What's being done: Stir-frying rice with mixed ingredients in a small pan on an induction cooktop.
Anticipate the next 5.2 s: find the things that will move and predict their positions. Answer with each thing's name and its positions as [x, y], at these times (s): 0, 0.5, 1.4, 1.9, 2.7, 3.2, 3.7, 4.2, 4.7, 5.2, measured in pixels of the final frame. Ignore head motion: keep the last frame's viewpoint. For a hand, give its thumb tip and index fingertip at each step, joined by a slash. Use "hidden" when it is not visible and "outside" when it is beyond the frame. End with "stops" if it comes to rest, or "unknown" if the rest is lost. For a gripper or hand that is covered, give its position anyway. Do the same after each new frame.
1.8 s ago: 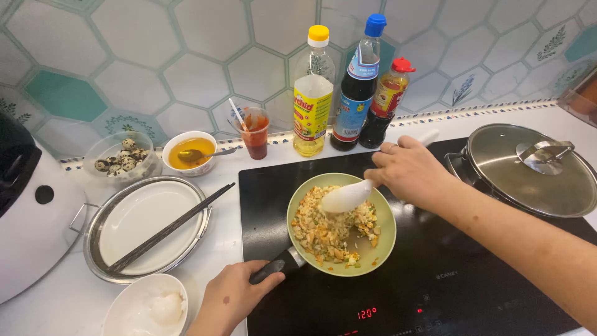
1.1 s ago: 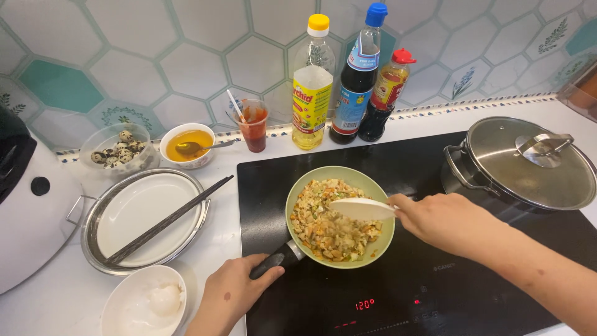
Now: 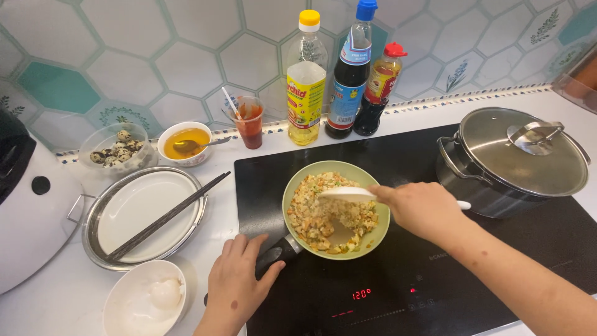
white plastic rice paddle: [368, 195] [368, 210] [351, 175] [352, 216] [339, 197] [360, 178] [339, 198] [345, 174] [344, 220] [358, 206]
left hand: [280, 266]/[266, 235] [354, 329]/[336, 319] [311, 282]/[294, 276] [275, 263]/[260, 255] stops
right hand: [387, 203]/[371, 188] [390, 212]/[374, 201] [369, 186]/[354, 169] [378, 223]/[353, 204] [372, 208]/[338, 191] [384, 195]/[362, 172] [373, 216]/[340, 192] [380, 193]/[350, 171] [373, 232]/[345, 209] [377, 213]/[359, 196]

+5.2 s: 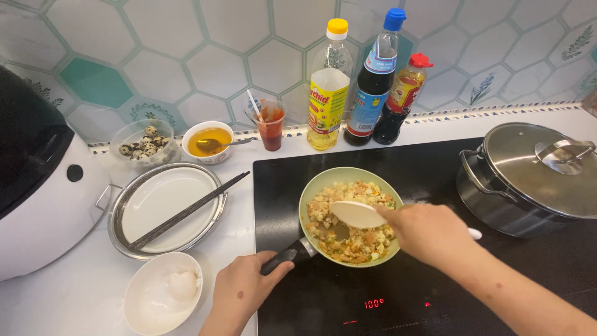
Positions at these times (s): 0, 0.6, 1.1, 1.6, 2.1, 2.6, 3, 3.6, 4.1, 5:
white plastic rice paddle: [375, 216] [344, 209] [350, 208] [380, 191] [383, 202] [378, 220] [373, 209] [365, 222] [364, 218] [386, 204]
right hand: [394, 224]/[376, 206] [379, 218]/[341, 206] [390, 223]/[348, 204] [402, 212]/[383, 183] [407, 227]/[390, 198] [401, 234]/[383, 208] [405, 226]/[370, 209] [401, 238]/[357, 221] [383, 224]/[366, 209] [415, 207]/[379, 195]

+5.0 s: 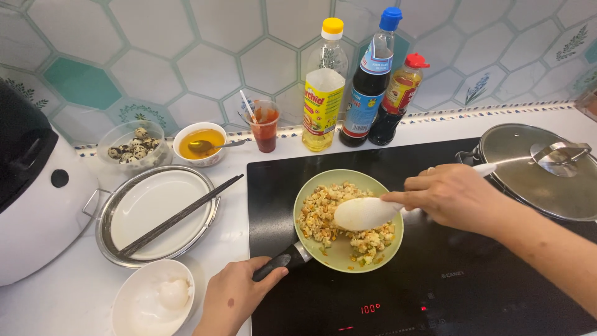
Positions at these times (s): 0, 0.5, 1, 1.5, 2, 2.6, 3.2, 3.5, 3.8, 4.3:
white plastic rice paddle: [384, 206] [382, 198] [395, 205] [375, 228] [392, 212] [374, 217] [362, 177] [373, 183] [371, 213] [367, 196]
right hand: [414, 209]/[377, 197] [412, 191]/[387, 188] [416, 217]/[397, 193] [406, 240]/[379, 219] [413, 220]/[390, 199] [391, 234]/[374, 207] [384, 193]/[360, 172] [396, 201]/[373, 174] [390, 230]/[374, 199] [392, 214]/[371, 190]

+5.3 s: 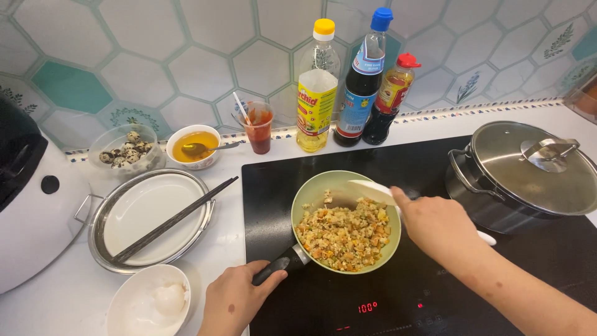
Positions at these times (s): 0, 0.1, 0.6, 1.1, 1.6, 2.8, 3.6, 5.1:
white plastic rice paddle: [390, 196] [394, 212] [359, 225] [364, 223] [364, 203] [357, 205] [371, 211] [401, 222]
right hand: [409, 214]/[396, 187] [415, 226]/[408, 208] [380, 241]/[364, 213] [379, 233]/[365, 213] [381, 216]/[366, 193] [379, 215]/[351, 198] [388, 230]/[372, 203] [431, 221]/[401, 215]

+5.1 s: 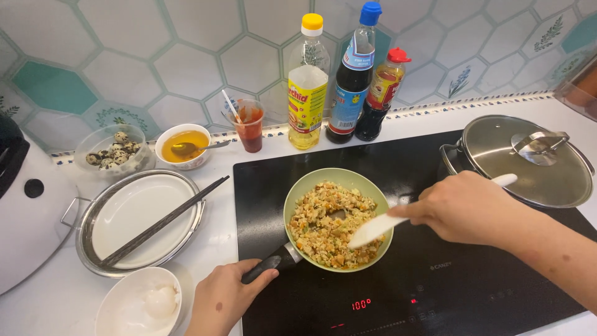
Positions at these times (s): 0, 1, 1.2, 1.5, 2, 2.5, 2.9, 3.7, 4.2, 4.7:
white plastic rice paddle: [390, 220] [367, 205] [366, 208] [357, 246] [351, 228] [355, 210] [361, 220] [378, 193] [383, 206] [386, 204]
left hand: [273, 275]/[257, 268] [274, 276]/[258, 269] [272, 276]/[259, 272] [273, 275]/[258, 272] [271, 276]/[258, 269] [272, 275]/[257, 269] [273, 275]/[258, 270] [276, 274]/[263, 253] [361, 334]/[340, 324] outside/[332, 330]
right hand: [419, 219]/[389, 213] [388, 207]/[364, 194] [392, 216]/[365, 200] [375, 251]/[355, 233] [362, 230]/[362, 226] [369, 218]/[352, 198] [378, 230]/[358, 206] [394, 208]/[381, 184] [396, 213]/[381, 197] [401, 213]/[387, 196]

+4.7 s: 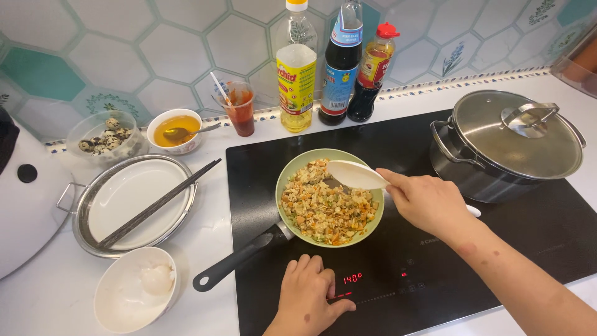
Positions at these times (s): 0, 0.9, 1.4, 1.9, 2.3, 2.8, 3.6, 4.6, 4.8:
white plastic rice paddle: [376, 179] [333, 182] [318, 180] [323, 172] [352, 186] [354, 162] [366, 172] [356, 185] [346, 219]
left hand: [351, 313]/[325, 301] [265, 254]/[248, 243] [265, 254]/[253, 244] [264, 254]/[252, 245] [265, 255]/[252, 243] [265, 254]/[252, 246] stops
right hand: [391, 187]/[377, 171] [362, 192]/[330, 173] [351, 183]/[316, 171] [355, 182]/[320, 168] [381, 197]/[349, 176] [377, 181]/[352, 155] [384, 185]/[369, 162] [382, 193]/[351, 174] [366, 223]/[343, 209]

